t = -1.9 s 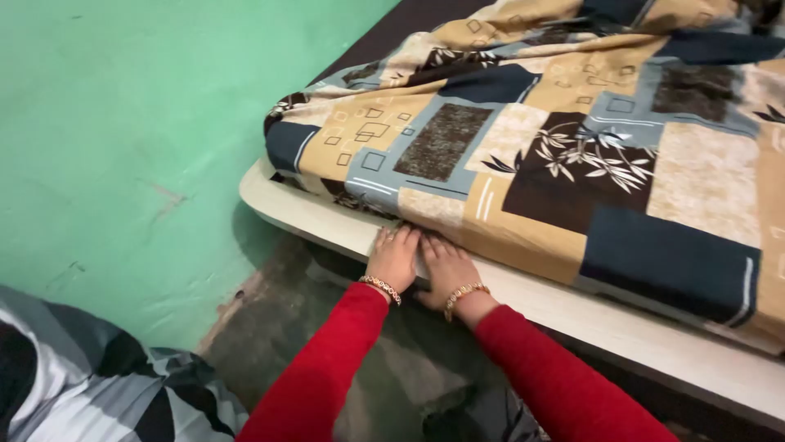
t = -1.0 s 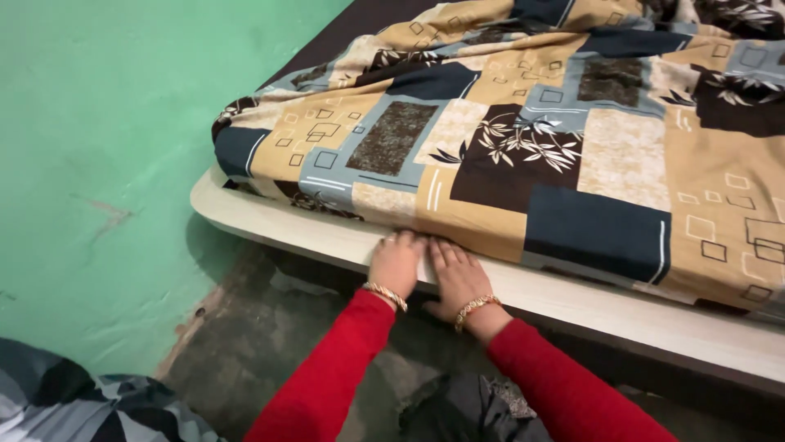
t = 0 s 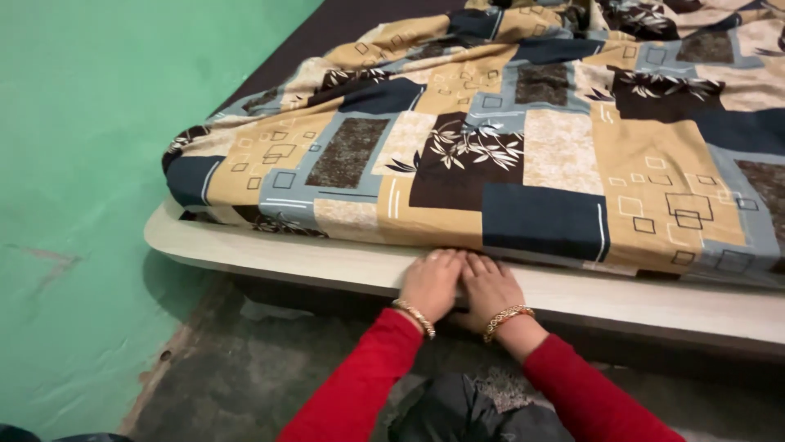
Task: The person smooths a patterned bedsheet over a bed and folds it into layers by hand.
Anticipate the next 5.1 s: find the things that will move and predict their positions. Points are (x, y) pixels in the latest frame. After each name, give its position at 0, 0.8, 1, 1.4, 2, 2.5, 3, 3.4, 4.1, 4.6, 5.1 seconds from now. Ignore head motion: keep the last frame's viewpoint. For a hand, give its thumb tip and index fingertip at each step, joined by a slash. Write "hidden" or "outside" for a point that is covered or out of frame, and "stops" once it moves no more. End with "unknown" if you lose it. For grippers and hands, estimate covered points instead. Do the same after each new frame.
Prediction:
patterned patchwork bedsheet: (577, 117) (610, 124) (612, 131) (618, 131) (640, 119) (676, 126) (678, 111) (701, 111) (724, 115) (746, 107) (755, 116)
left hand: (453, 273)/(459, 253) (500, 303)/(505, 265) (524, 311)/(530, 272) (533, 313)/(534, 277) (610, 319)/(614, 281) (633, 332)/(627, 289) (670, 319)/(656, 281) (666, 320)/(662, 293) outside outside outside
right hand: (457, 319)/(465, 255) (501, 331)/(504, 270) (531, 335)/(531, 279) (541, 331)/(537, 287) (613, 335)/(622, 286) (633, 340)/(636, 291) (673, 330)/(692, 283) (662, 335)/(689, 291) outside outside outside

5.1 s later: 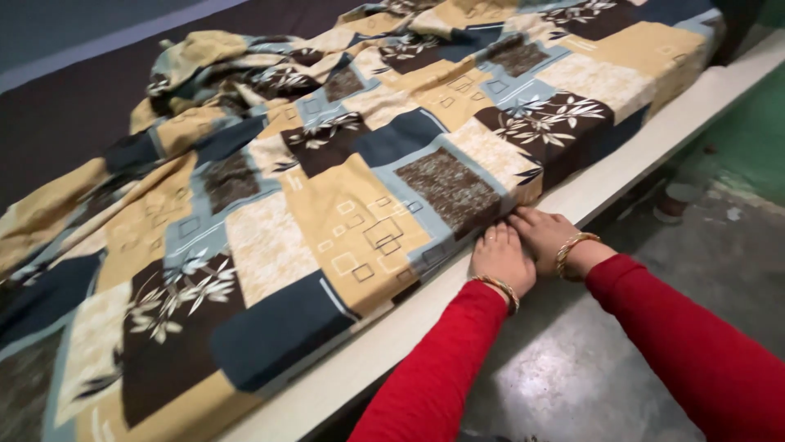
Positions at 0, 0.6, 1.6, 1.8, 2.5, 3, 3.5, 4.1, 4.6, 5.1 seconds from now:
patterned patchwork bedsheet: (325, 144) (337, 138) (335, 145) (334, 151) (330, 146) (288, 172) (257, 172) (239, 165) (247, 157) (231, 172)
left hand: (526, 258)/(507, 223) (535, 268)/(512, 221) (545, 282)/(515, 217) (553, 274)/(520, 221) (497, 240)/(488, 238) (346, 274)/(327, 236) (265, 308)/(245, 266) (182, 294)/(195, 267) (199, 279)/(190, 257) (195, 277)/(187, 257)
right hand: (529, 262)/(509, 216) (529, 243)/(516, 209) (557, 275)/(529, 214) (548, 254)/(537, 213) (490, 216)/(481, 203) (352, 245)/(333, 217) (269, 276)/(254, 245) (249, 288)/(218, 256) (229, 263)/(211, 232) (227, 264)/(213, 232)

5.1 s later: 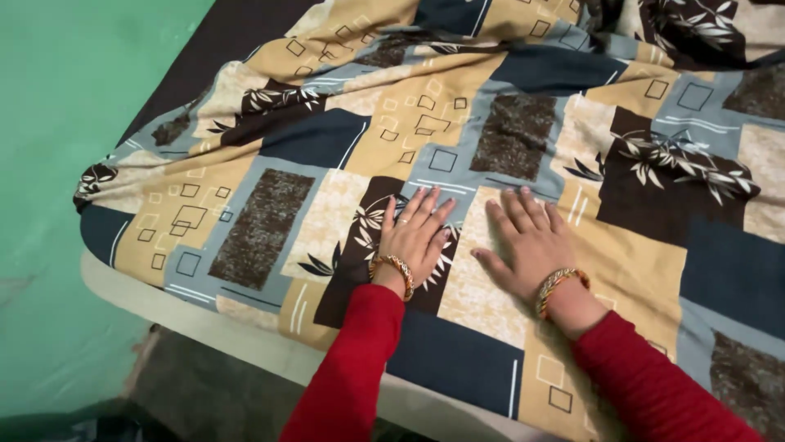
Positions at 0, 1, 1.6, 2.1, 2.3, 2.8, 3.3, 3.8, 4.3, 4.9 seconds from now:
patterned patchwork bedsheet: (577, 172) (491, 191) (445, 178) (452, 177) (458, 178) (404, 188) (380, 171) (354, 166) (365, 177) (418, 188)
left hand: (443, 230)/(452, 200) (385, 269)/(370, 220) (323, 248)/(310, 208) (308, 228)/(309, 198) (291, 242)/(296, 216) (256, 260)/(245, 232) (233, 239)/(222, 211) (225, 218)/(214, 190) (222, 213)/(210, 187) (228, 201)/(218, 177)
right hand: (478, 250)/(493, 199) (410, 266)/(431, 213) (351, 245)/(349, 196) (342, 280)/(342, 224) (386, 230)/(406, 178) (306, 257)/(305, 209) (260, 255)/(252, 208) (236, 276)/(219, 228) (260, 210)/(267, 164) (317, 241)/(329, 190)

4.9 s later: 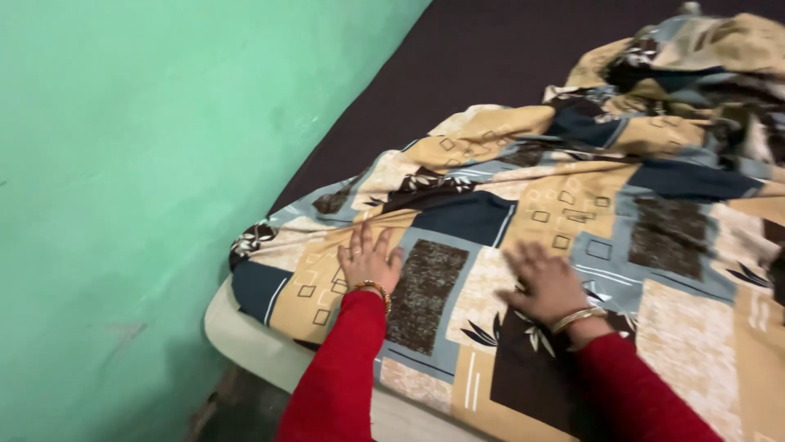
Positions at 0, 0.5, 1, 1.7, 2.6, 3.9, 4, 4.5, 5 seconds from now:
patterned patchwork bedsheet: (638, 246) (743, 272) outside outside outside outside outside outside outside
left hand: (398, 248)/(386, 227) (407, 247)/(396, 224) (679, 435)/(688, 382) outside outside (672, 341)/(660, 293) (631, 317)/(623, 271) (718, 412)/(714, 351) (678, 423)/(670, 369)
right hand: (497, 293)/(506, 247) (593, 361)/(607, 303) (673, 438)/(691, 371) outside outside outside outside (757, 428)/outside outside/(685, 377)

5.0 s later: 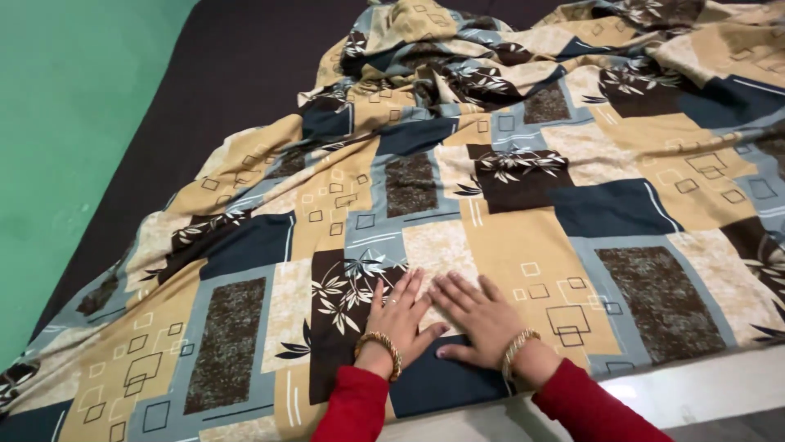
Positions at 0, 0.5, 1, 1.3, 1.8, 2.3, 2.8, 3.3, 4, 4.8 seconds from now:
patterned patchwork bedsheet: (520, 178) (520, 184) (523, 188) (517, 187) (532, 184) (528, 168) (460, 182) (441, 199) (511, 163) (530, 159)
left hand: (444, 326)/(431, 287) (415, 264)/(399, 231) (443, 304)/(440, 275) (417, 284)/(402, 254) (490, 264)/(459, 233) (470, 244)/(445, 221) (451, 230)/(424, 206) (452, 227)/(427, 201) (458, 241)/(436, 206) (472, 224)/(449, 196)
right hand: (438, 353)/(434, 288) (426, 331)/(436, 299) (433, 297)/(429, 250) (466, 268)/(474, 229) (539, 297)/(528, 253) (473, 242)/(463, 216) (472, 218)/(461, 198) (465, 209)/(463, 191) (463, 275)/(452, 235) (620, 219)/(599, 182)

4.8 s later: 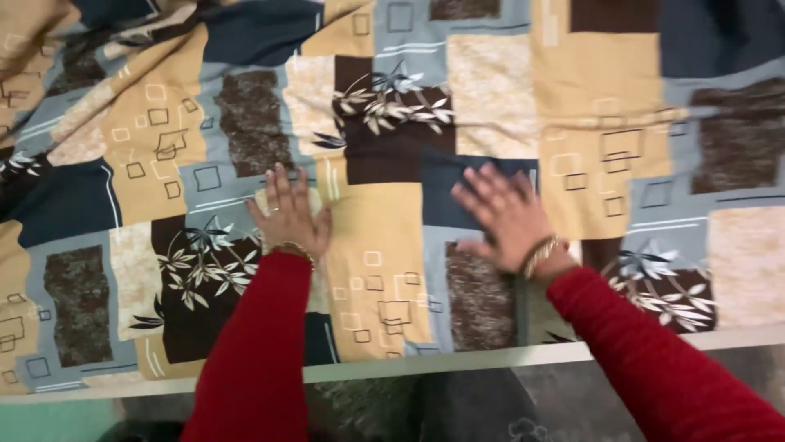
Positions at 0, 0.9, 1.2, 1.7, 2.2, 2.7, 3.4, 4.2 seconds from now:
patterned patchwork bedsheet: (392, 123) (403, 129) (412, 141) (422, 133) (461, 104) (478, 99) (501, 78) (537, 59)
left hand: (325, 208)/(298, 168) (445, 284)/(442, 228) (457, 275)/(442, 218) (560, 327)/(577, 277) (637, 253)/(629, 198) (640, 193)/(605, 142) (712, 219)/(683, 130) (718, 213)/(686, 117)
right hand: (460, 244)/(457, 185) (488, 321)/(463, 269) (533, 285)/(523, 227) (596, 327)/(563, 283) (682, 294)/(648, 241) (752, 137)/(783, 74) (777, 129)/outside (783, 127)/outside

